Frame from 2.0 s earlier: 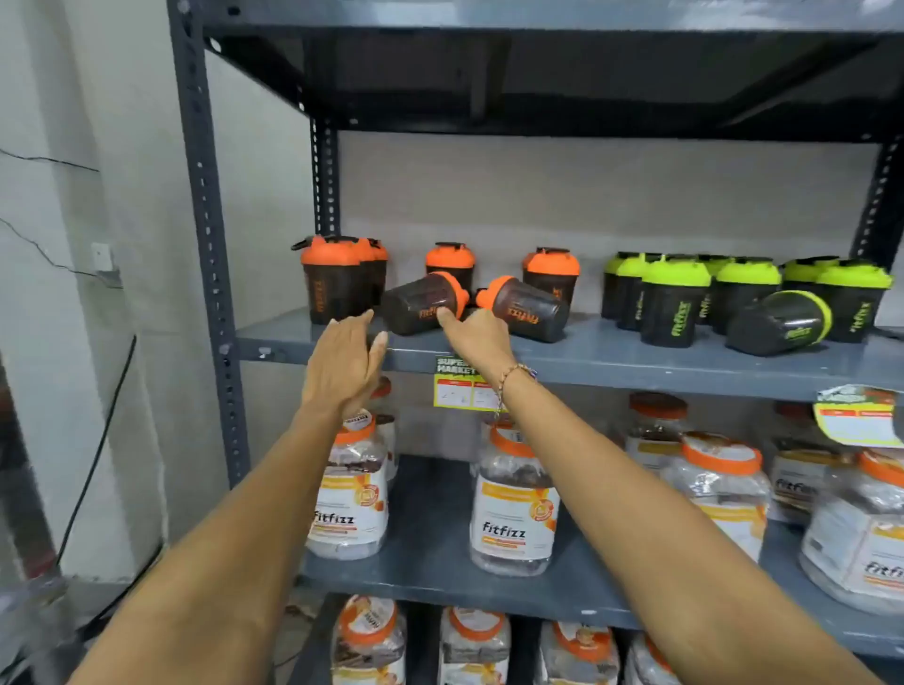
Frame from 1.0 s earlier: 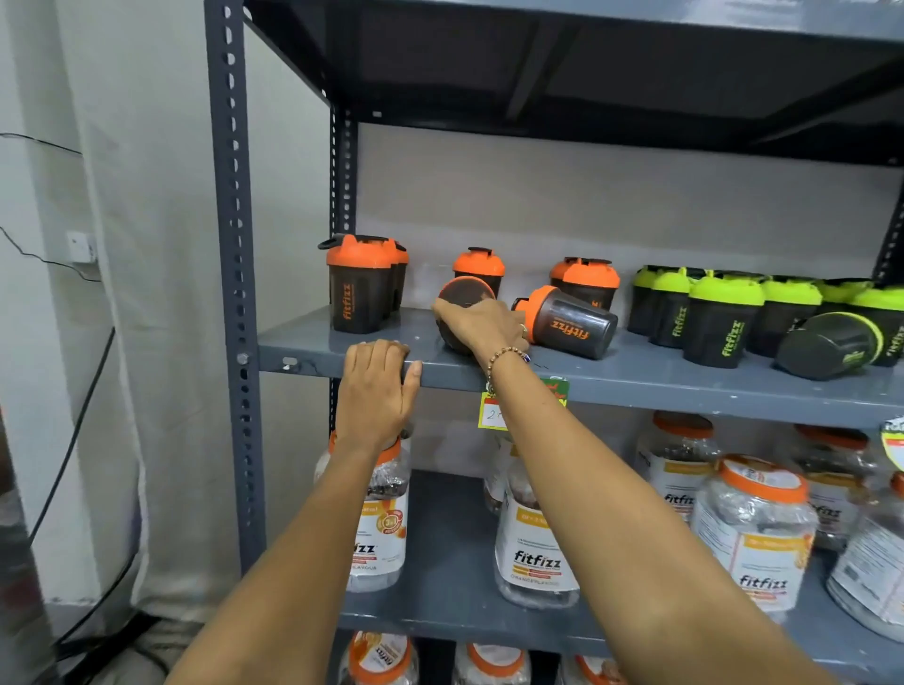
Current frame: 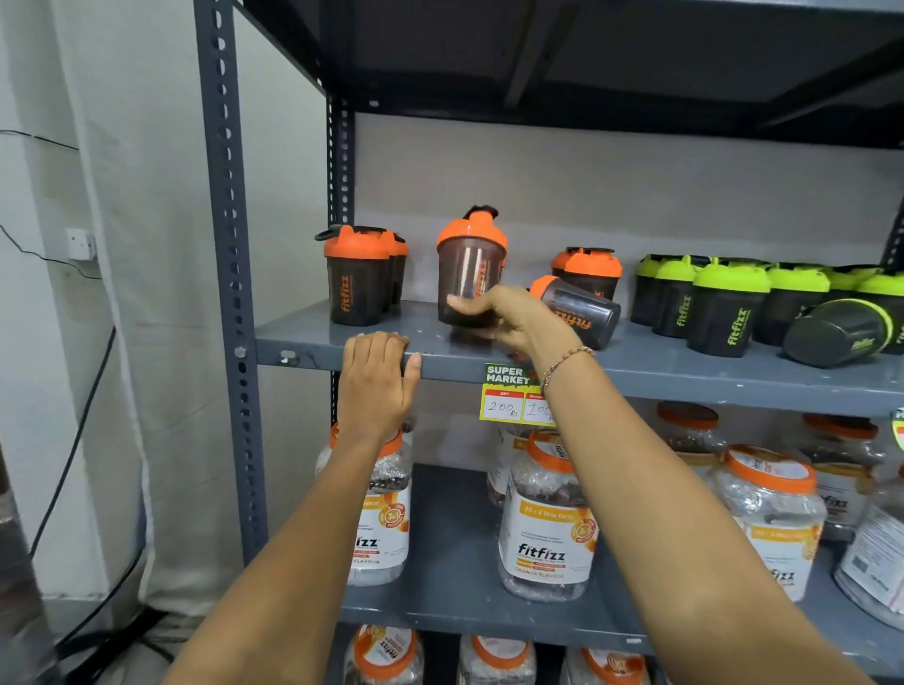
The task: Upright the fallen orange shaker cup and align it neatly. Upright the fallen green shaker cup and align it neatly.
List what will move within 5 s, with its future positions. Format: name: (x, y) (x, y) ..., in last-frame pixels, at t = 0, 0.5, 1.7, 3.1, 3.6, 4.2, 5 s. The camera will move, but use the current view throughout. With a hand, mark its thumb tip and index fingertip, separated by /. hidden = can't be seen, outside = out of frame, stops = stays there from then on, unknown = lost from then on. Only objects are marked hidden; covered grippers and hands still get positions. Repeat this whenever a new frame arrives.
black shaker cup with orange lid: (472, 270) (468, 281) (463, 287) stops
black shaker cup with orange lid: (578, 311) (578, 311) (570, 312) (595, 298) stops
black shaker cup with green lid: (836, 332) (836, 332) (836, 332) (836, 332) (836, 332) (835, 333) (867, 336)
left hand: (412, 351)/(399, 348) (411, 351)/(400, 349) (517, 371)/(505, 354) (520, 375)/(506, 355) (572, 371)/(564, 358) (822, 394)/(790, 381) (816, 397)/(786, 381)
right hand: (443, 308)/(461, 298) (430, 326)/(481, 303) (583, 336)/(604, 316) (580, 346)/(590, 328) (697, 328)/(693, 321) (889, 317)/(878, 353) (876, 330)/(896, 335)

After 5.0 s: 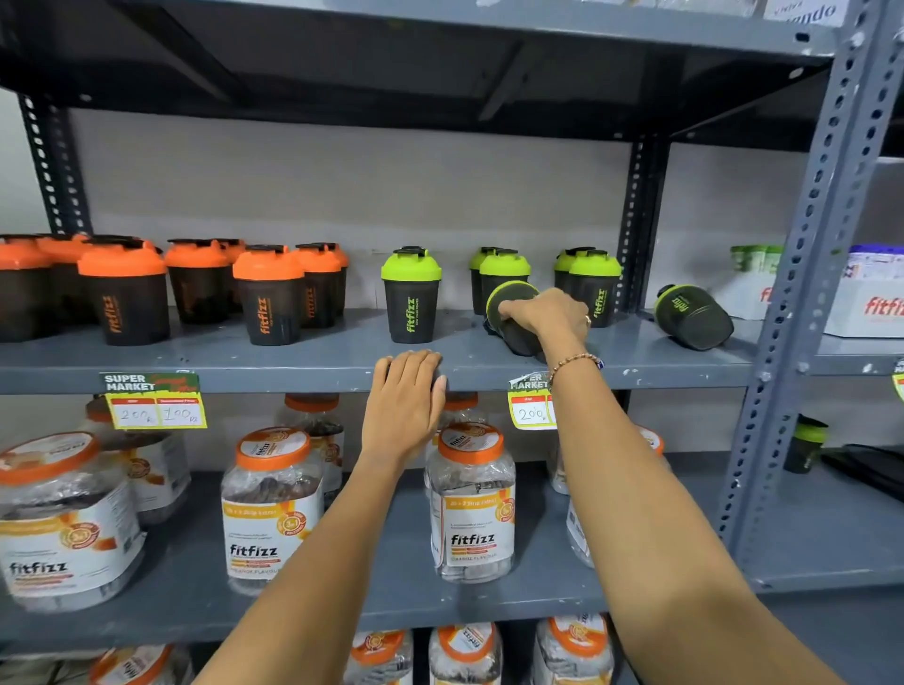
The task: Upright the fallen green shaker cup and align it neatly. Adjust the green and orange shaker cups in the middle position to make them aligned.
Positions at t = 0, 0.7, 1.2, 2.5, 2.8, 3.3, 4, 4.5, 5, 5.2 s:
black shaker cup with green lid: (517, 315) (501, 315) (503, 314) (513, 297) stops
black shaker cup with green lid: (694, 316) (694, 316) (694, 316) (694, 316) (694, 316) (683, 313) (624, 290) (588, 295) (596, 295) (596, 293)
left hand: (438, 376)/(431, 363) (436, 379)/(432, 362) (437, 377)/(429, 362) (455, 366)/(452, 363) (498, 368)/(485, 360) (498, 368)/(480, 367) (495, 372)/(478, 365) (496, 368)/(479, 361) (504, 326)/(477, 316) (535, 335)/(472, 310)
right hand: (500, 310)/(538, 312) (492, 324)/(533, 316) (504, 307)/(520, 325) (489, 346)/(508, 329) (530, 336)/(544, 314) (680, 307)/(729, 303) (619, 321)/(616, 316) (594, 338)/(610, 311) (589, 333)/(607, 320) (586, 331)/(621, 311)

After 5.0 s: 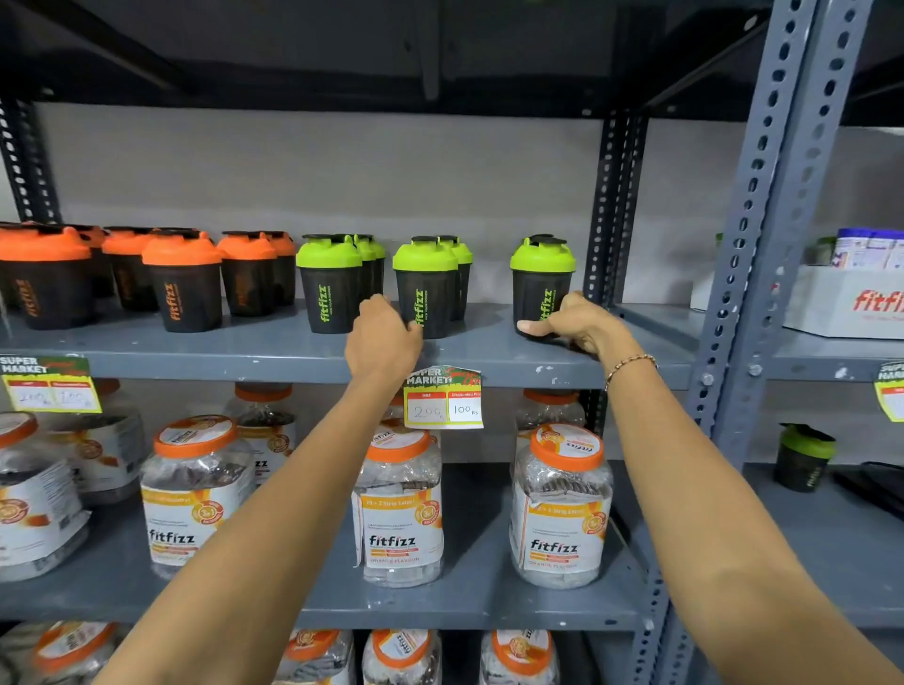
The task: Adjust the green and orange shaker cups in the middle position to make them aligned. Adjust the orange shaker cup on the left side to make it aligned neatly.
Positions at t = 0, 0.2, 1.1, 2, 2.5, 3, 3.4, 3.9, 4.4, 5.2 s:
black shaker cup with orange lid: (185, 281) (185, 281) (185, 281) (185, 281) (185, 281) (205, 285) (220, 276) (217, 279) (217, 280) (209, 283)
black shaker cup with green lid: (425, 287) (427, 282) (442, 285) (442, 286) (486, 293) stops
black shaker cup with green lid: (542, 287) (542, 285) (556, 288) (552, 289) (594, 294) stops
black shaker cup with green lid: (331, 284) (331, 284) (331, 284) (331, 284) (331, 284) (350, 289) (338, 280) (334, 282) (333, 282) (316, 284)
left hand: (412, 317)/(387, 306) (454, 328)/(392, 301) (461, 325)/(412, 309) (463, 327)/(412, 309) (253, 305)/(238, 300) (236, 322)/(163, 299) (234, 312)/(183, 290) (230, 322)/(188, 304) (230, 324)/(189, 303) (188, 321)/(155, 303)
right hand: (516, 328)/(547, 314) (514, 325)/(561, 304) (528, 325)/(582, 304) (541, 326)/(592, 310) (333, 318)/(366, 309) (310, 331)/(387, 307) (309, 320)/(359, 304) (306, 321)/(356, 306) (308, 321)/(354, 308) (303, 309)/(332, 303)

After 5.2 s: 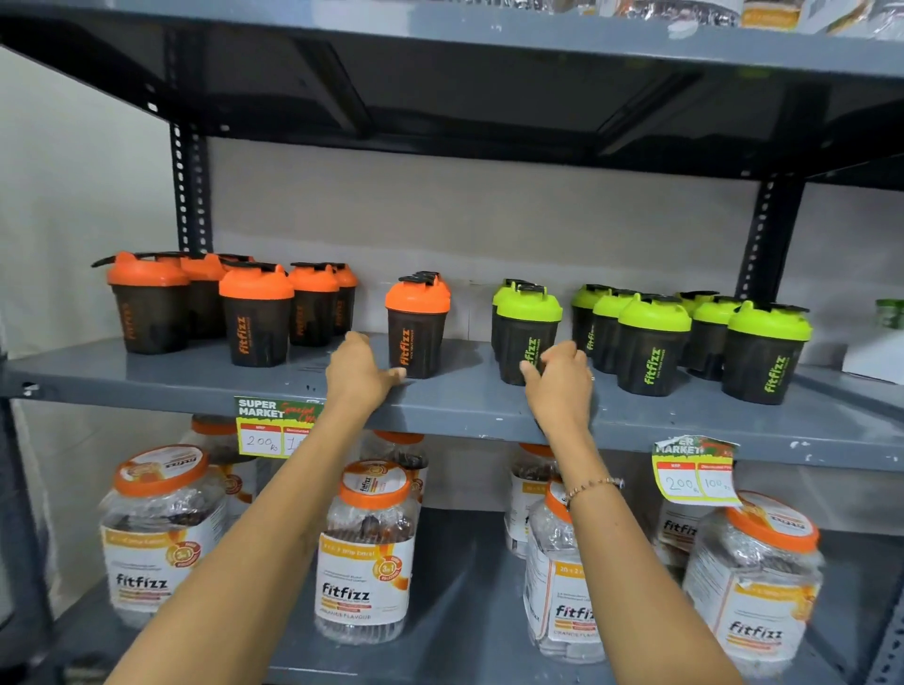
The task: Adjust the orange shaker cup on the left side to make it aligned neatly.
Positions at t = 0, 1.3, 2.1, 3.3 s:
black shaker cup with orange lid: (257, 315) (284, 310) stops
left hand: (403, 367)/(364, 346) (176, 346)/(127, 321) (169, 345)/(125, 322) (297, 358)/(249, 335)
right hand: (526, 362)/(550, 357) (233, 353)/(304, 335) (244, 349)/(309, 334) (387, 363)/(446, 350)

